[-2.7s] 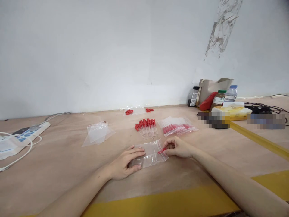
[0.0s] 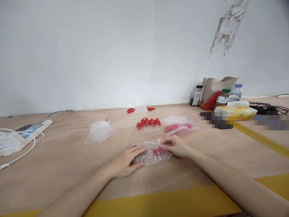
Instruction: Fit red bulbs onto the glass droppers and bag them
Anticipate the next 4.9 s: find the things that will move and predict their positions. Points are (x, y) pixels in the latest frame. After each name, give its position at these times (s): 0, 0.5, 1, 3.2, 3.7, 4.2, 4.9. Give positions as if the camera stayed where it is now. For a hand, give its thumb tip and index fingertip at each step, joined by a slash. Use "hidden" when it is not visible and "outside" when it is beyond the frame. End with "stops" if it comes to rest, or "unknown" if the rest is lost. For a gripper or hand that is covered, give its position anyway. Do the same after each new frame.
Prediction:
glass dropper with red bulb: hidden (160, 127) (166, 122) (151, 147) stops
glass dropper with red bulb: hidden hidden hidden (158, 124) (165, 118) (171, 133) (162, 142)
left hand: (144, 164)/(149, 148) (143, 164)/(149, 155) (143, 165)/(149, 155) (143, 165)/(150, 152) stops
right hand: (161, 146)/(162, 148) (163, 127)/(161, 125) (163, 123)/(163, 118) (156, 121)/(157, 123) (165, 114)/(164, 112) (172, 128)/(176, 126) (166, 140)/(169, 138)

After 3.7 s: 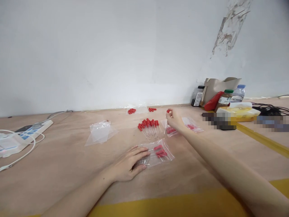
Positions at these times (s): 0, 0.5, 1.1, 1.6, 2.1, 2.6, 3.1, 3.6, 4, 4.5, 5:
glass dropper with red bulb: (167, 119) (174, 135) (165, 144) (157, 147) (153, 149) (153, 149) (153, 149) (153, 149) (153, 149) hidden hidden
glass dropper with red bulb: hidden hidden hidden hidden hidden (157, 128) (175, 130) (173, 133) (174, 135) (163, 145) (160, 146)
right hand: (167, 115)/(166, 113) (174, 129)/(178, 127) (168, 142)/(172, 140) (165, 147)/(161, 147) (166, 144)/(163, 146) (155, 128)/(155, 127) (172, 131)/(176, 119) (172, 131)/(179, 126) (173, 134)/(180, 129) (166, 147)/(167, 144) (165, 146)/(163, 141)

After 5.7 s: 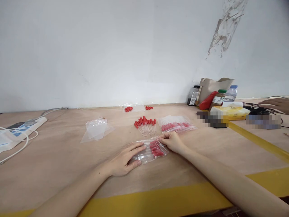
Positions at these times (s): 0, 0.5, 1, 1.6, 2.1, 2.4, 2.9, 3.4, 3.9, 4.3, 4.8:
clear zip bag: (150, 150) (150, 150) (154, 148) (165, 123) (163, 125) stops
clear zip bag: hidden hidden hidden (96, 126) (97, 125) (133, 138) (140, 154) (148, 156) (150, 155) (151, 154) (151, 152)
glass dropper with red bulb: hidden hidden hidden hidden hidden hidden (154, 126) (155, 125) (170, 134) (165, 138) (156, 149)
left hand: (140, 162)/(147, 147) (140, 162)/(147, 148) (140, 159)/(145, 146) (104, 132)/(99, 128) (100, 131)/(101, 134) (121, 145)/(128, 140) (132, 176)/(143, 163) (140, 174)/(147, 158) unknown
right hand: (157, 139)/(158, 142) (159, 136)/(157, 137) (161, 137)/(161, 140) (168, 122)/(173, 122) (165, 128)/(169, 126) (165, 124)/(164, 126) (152, 121)/(153, 121) (154, 117)/(154, 118) (173, 123)/(176, 123) (169, 130)/(172, 130) (162, 150)/(164, 147)

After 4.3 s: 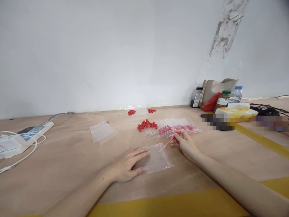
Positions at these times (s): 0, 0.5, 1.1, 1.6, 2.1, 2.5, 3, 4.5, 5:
clear zip bag: (156, 158) (156, 156) (157, 155) (155, 154) stops
glass dropper with red bulb: (169, 142) (161, 152) (155, 157) (155, 155) stops
glass dropper with red bulb: hidden hidden hidden (157, 130) (158, 129) (177, 133) (173, 139) (154, 153) (154, 153)
left hand: (145, 170)/(151, 153) (147, 169)/(152, 152) (144, 166)/(151, 154) (142, 164)/(149, 155) (141, 161)/(149, 156) stops
right hand: (173, 134)/(177, 133) (167, 154)/(169, 150) (165, 155)/(163, 156) (161, 127)/(161, 128) (157, 123)/(157, 123) (178, 123)/(180, 122) (176, 131)/(179, 131) (154, 125)/(154, 126) (157, 118)/(157, 117)

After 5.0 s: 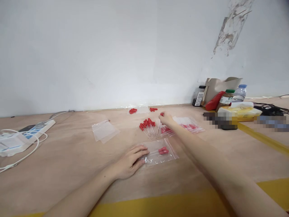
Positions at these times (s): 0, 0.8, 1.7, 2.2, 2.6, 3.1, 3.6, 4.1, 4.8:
glass dropper with red bulb: (160, 122) (174, 138) (157, 149) (157, 150) (157, 150) (157, 150) (157, 150) (157, 150) hidden
glass dropper with red bulb: hidden hidden hidden (154, 128) (165, 129) (180, 131) (174, 138) (165, 143) (156, 147)
right hand: (159, 117)/(159, 116) (174, 132)/(176, 131) (169, 143)/(167, 143) (155, 125)/(155, 126) unknown

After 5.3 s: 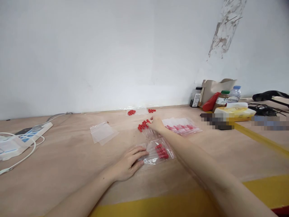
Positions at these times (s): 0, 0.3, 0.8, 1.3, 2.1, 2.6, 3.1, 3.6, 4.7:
clear zip bag: (156, 151) (156, 151) (156, 151) (157, 152) (157, 152) (158, 159) (146, 161) (126, 137) (126, 133)
clear zip bag: (103, 133) (103, 133) (103, 133) (103, 133) (103, 133) (103, 133) (103, 133) (103, 133) (107, 121)
glass dropper with red bulb: (150, 126) (152, 126) (169, 123) (176, 132) (158, 145) hidden hidden hidden hidden
right hand: (149, 123)/(150, 120) (150, 124)/(150, 123) (169, 120)/(170, 115) (176, 132)/(181, 129) (163, 143)/(162, 145) (166, 148)/(164, 147) (169, 157)/(163, 152) (168, 155)/(164, 152) (167, 155)/(164, 152)

